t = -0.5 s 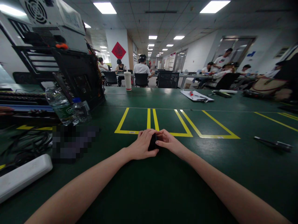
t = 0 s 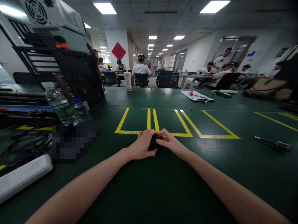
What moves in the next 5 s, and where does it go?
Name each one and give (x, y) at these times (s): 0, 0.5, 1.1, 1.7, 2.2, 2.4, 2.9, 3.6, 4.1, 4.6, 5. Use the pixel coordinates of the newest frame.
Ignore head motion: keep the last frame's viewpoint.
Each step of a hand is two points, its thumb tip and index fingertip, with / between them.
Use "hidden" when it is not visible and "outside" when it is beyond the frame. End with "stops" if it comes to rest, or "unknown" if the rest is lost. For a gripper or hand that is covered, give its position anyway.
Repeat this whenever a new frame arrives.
small black rounded device: (153, 142) (153, 142) (153, 142) (153, 142) (153, 143) (153, 143) (149, 148) stops
left hand: (156, 151)/(160, 134) (156, 151)/(160, 133) (155, 150)/(159, 134) (156, 150)/(160, 133) (155, 150)/(160, 133) (155, 151)/(159, 134) (151, 156)/(156, 138) stops
right hand: (158, 141)/(159, 137) (157, 141)/(159, 138) (157, 144)/(159, 137) (157, 142)/(157, 136) (157, 141)/(157, 137) (157, 141)/(156, 136) (153, 151)/(153, 143) (152, 151)/(153, 144) (153, 148)/(151, 141) (153, 148)/(152, 141) (153, 149)/(152, 144)

